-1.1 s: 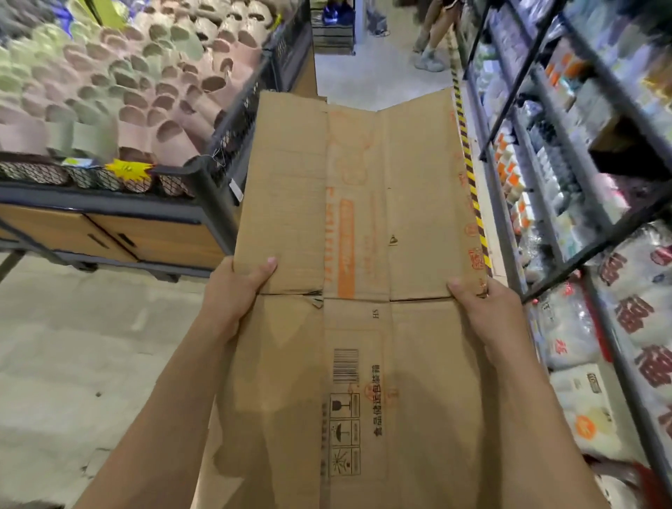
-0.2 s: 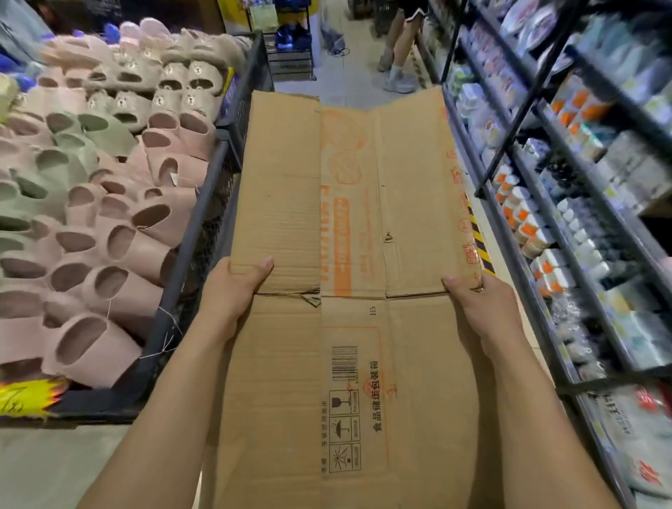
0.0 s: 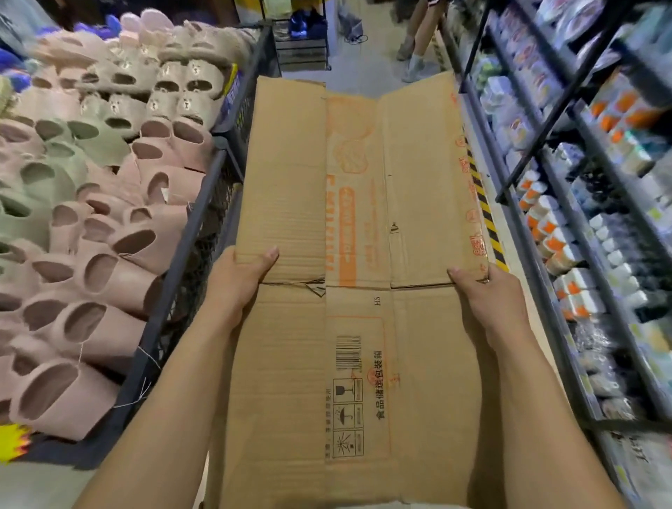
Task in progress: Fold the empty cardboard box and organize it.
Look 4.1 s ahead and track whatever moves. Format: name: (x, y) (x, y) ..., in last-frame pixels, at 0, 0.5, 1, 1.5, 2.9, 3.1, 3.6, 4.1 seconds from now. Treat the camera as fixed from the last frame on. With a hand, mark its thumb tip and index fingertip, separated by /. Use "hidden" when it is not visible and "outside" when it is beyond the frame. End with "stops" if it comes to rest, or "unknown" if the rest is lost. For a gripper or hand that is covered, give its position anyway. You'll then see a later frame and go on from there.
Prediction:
flattened brown cardboard box: (358, 285) (357, 182) (345, 131) (350, 105) (331, 196) (330, 201) (331, 210) (331, 210)
left hand: (277, 247)/(261, 248) (296, 152)/(281, 158) (298, 103)/(284, 116) (310, 85)/(300, 94) (310, 190)/(303, 194) (309, 198)/(302, 200) (310, 208)/(300, 207) (308, 207)/(301, 209)
right hand: (454, 267)/(459, 263) (429, 165)/(432, 167) (402, 118)/(407, 122) (394, 96)/(397, 98) (356, 191)/(360, 193) (352, 195)/(357, 197) (354, 205)/(359, 207) (352, 208)/(360, 210)

